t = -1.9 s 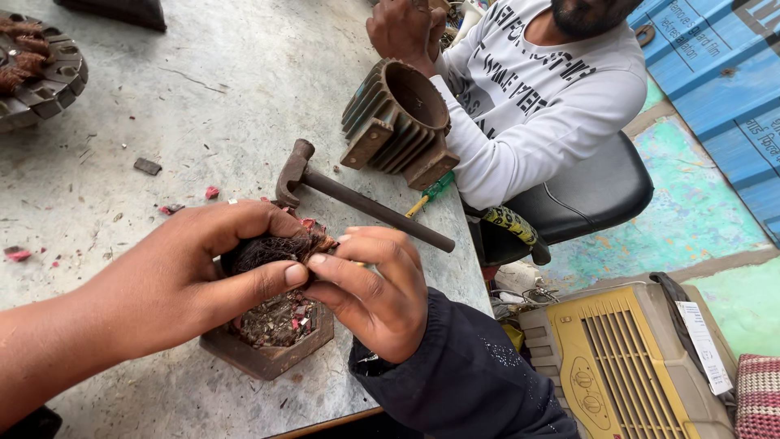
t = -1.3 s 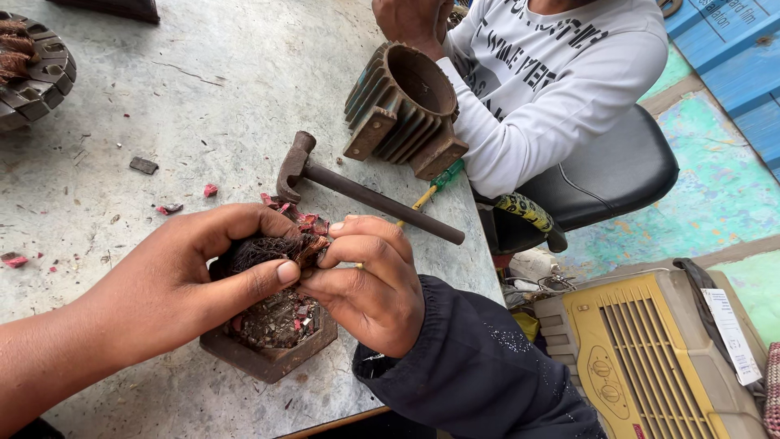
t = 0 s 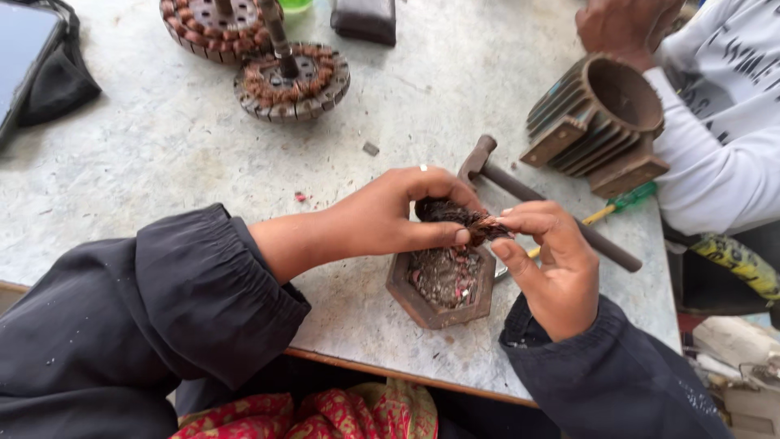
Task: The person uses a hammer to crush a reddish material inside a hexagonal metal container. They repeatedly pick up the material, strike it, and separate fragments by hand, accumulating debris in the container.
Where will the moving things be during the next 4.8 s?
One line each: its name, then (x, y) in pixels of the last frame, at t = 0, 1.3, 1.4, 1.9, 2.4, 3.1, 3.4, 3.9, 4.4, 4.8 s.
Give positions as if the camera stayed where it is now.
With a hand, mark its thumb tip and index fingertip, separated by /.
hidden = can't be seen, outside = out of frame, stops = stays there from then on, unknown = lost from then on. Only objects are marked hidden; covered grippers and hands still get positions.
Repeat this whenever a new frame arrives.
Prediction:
dark copper wire bundle with reddish casing: (461, 221) (461, 217) (459, 216) (456, 219) (455, 227) (454, 220) (455, 219) (449, 202) (448, 203) (446, 211)
left hand: (460, 243)/(473, 214) (467, 231)/(469, 213) (466, 231)/(472, 214) (461, 239)/(471, 212) (466, 264)/(476, 223) (465, 252)/(465, 214) (460, 245)/(468, 214) (455, 240)/(458, 208) (458, 230)/(461, 202) (456, 210)/(461, 209)
right hand: (491, 242)/(498, 219) (482, 240)/(484, 206) (490, 237)/(483, 208) (487, 248)/(485, 194) (467, 263)/(493, 229) (488, 237)/(484, 225) (493, 230)/(484, 229) (482, 239)/(499, 211) (471, 240)/(487, 205) (464, 235)/(477, 215)

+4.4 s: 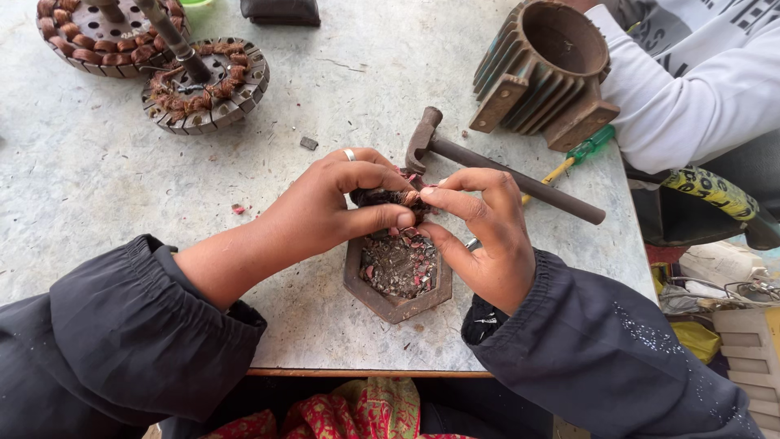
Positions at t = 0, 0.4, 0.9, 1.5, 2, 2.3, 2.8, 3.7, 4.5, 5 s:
rusty claw hammer: (500, 171) (500, 171) (500, 171) (477, 165) (493, 129) (530, 155) (589, 180) (496, 173) (477, 204) (562, 179)
dark copper wire bundle with reddish casing: (392, 199) (393, 207) (394, 207) (379, 190) (380, 184) (380, 185) (382, 187) (381, 192) (381, 198) (392, 201)
left hand: (407, 224)/(408, 194) (401, 204)/(410, 201) (405, 201)/(409, 198) (390, 197)/(399, 184) (374, 185)/(394, 177) (376, 186)/(395, 179) (377, 191)/(398, 145) (385, 204)/(408, 162) (384, 205)/(406, 168) (378, 205)/(404, 167)
right hand: (424, 231)/(428, 195) (418, 227)/(422, 206) (415, 226)/(423, 210) (465, 185)/(464, 147) (488, 155)/(495, 124) (519, 192)/(526, 147) (553, 216)/(552, 178) (523, 213)/(531, 164) (488, 235)/(490, 207) (514, 216)/(519, 181)

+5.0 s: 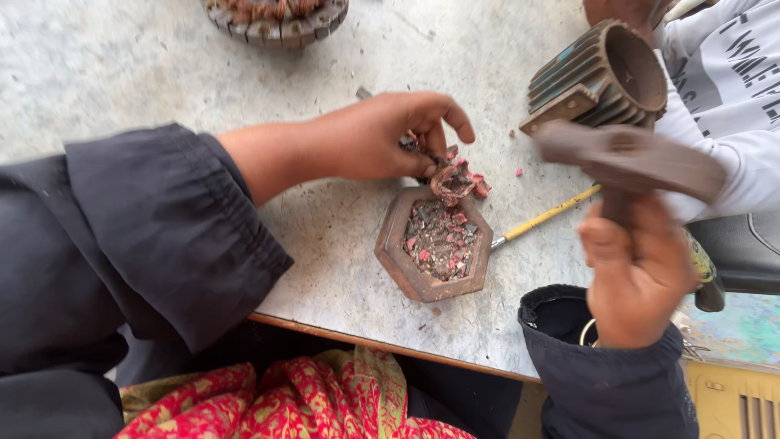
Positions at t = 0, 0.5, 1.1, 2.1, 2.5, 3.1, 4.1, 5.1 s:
rusty claw hammer: (619, 193) (532, 209) (584, 214) (544, 175) (552, 173) stops
dark copper wire bundle with reddish casing: (439, 171) (433, 175) (437, 170) (446, 153) (462, 159) (463, 166) (471, 159) (465, 161)
left hand: (423, 171)/(462, 140) (424, 174)/(463, 152) (423, 170)/(460, 149) (428, 156)/(471, 121) (448, 163)/(483, 134) (447, 184)/(459, 159) (473, 179)/(471, 165) (456, 200)/(478, 144)
right hand: (568, 215)/(580, 183) (526, 237)/(536, 198) (537, 221)/(547, 188) (526, 186)/(533, 147) (486, 190)/(501, 153) (484, 196)/(484, 177) (480, 187)/(500, 162) (482, 187)/(498, 149)

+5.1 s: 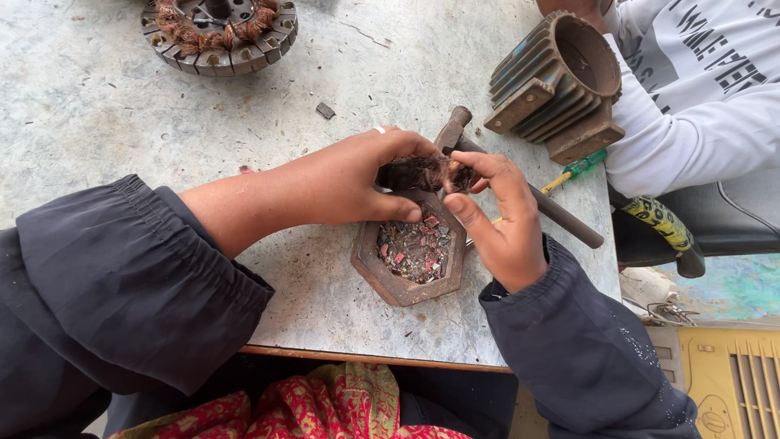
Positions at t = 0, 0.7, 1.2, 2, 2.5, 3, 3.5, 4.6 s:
rusty claw hammer: (518, 185) (518, 185) (507, 180) (588, 161) (580, 178) (475, 211) (560, 184) (572, 193)
dark copper wire bundle with reddish casing: (427, 174) (431, 182) (420, 177) (414, 179) (411, 183) (404, 174) (403, 176) (402, 186)
left hand: (422, 215)/(438, 155) (434, 215)/(447, 153) (416, 172)/(418, 164) (419, 193)/(436, 171) (418, 199)/(438, 181) (417, 189)/(437, 165) (406, 183)/(424, 165) (415, 181)/(436, 168)
right hand: (447, 200)/(459, 159) (491, 184)/(473, 153) (482, 183)/(494, 146) (587, 198)/(581, 152) (550, 213)/(538, 190) (496, 234)/(499, 198) (538, 214)/(539, 197) (528, 221)/(533, 200)

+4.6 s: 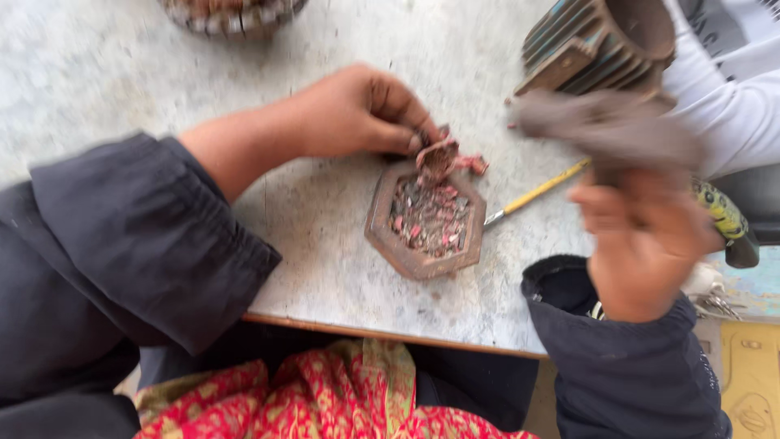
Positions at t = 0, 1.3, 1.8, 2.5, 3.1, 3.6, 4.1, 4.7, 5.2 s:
rusty claw hammer: (612, 161) (555, 149) (562, 164) stops
dark copper wire bundle with reddish casing: (427, 154) (428, 145) (459, 147) (477, 150) (485, 141) (473, 148) (484, 150) (505, 143) (496, 163)
left hand: (441, 148)/(464, 135) (430, 128)/(441, 121) (458, 174)/(470, 105) (446, 172)/(465, 117) (457, 165)/(475, 110) (467, 172)/(460, 142) (465, 165)/(460, 140) (453, 158)/(469, 107) (470, 183)/(483, 130)
right hand: (560, 192)/(567, 170) (522, 150)/(528, 118) (467, 173)/(482, 111) (491, 172)/(506, 148) (515, 160)/(536, 146) (516, 154)/(527, 141) (524, 167)/(537, 137) (521, 169)/(538, 136) (487, 184)/(505, 159)

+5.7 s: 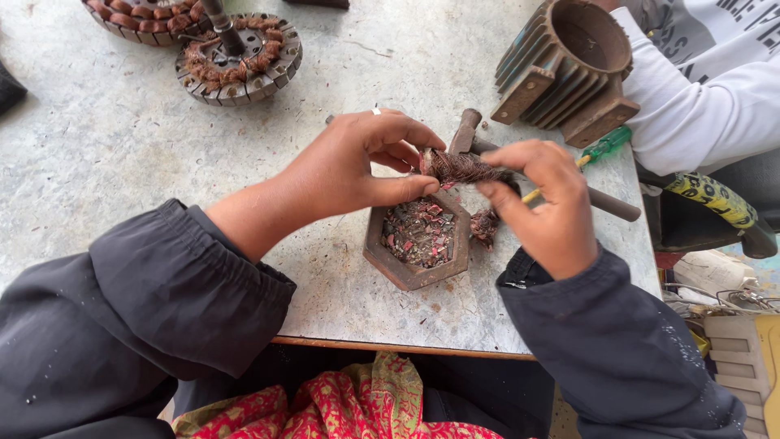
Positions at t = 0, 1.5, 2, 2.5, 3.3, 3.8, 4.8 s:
dark copper wire bundle with reddish casing: (473, 172) (442, 180) (449, 183) (430, 169) (440, 181) (467, 153) (431, 178)
left hand: (433, 190)/(443, 145) (441, 215)/(428, 167) (423, 200)/(415, 159) (433, 202)/(430, 153) (392, 166)/(394, 155) (391, 79)/(395, 67) (427, 208)/(442, 167)
right hand: (478, 190)/(493, 164) (446, 197)/(448, 155) (473, 189)/(469, 178) (425, 194)/(440, 126) (428, 211)/(452, 148) (444, 187)/(473, 118) (448, 193)/(450, 178)

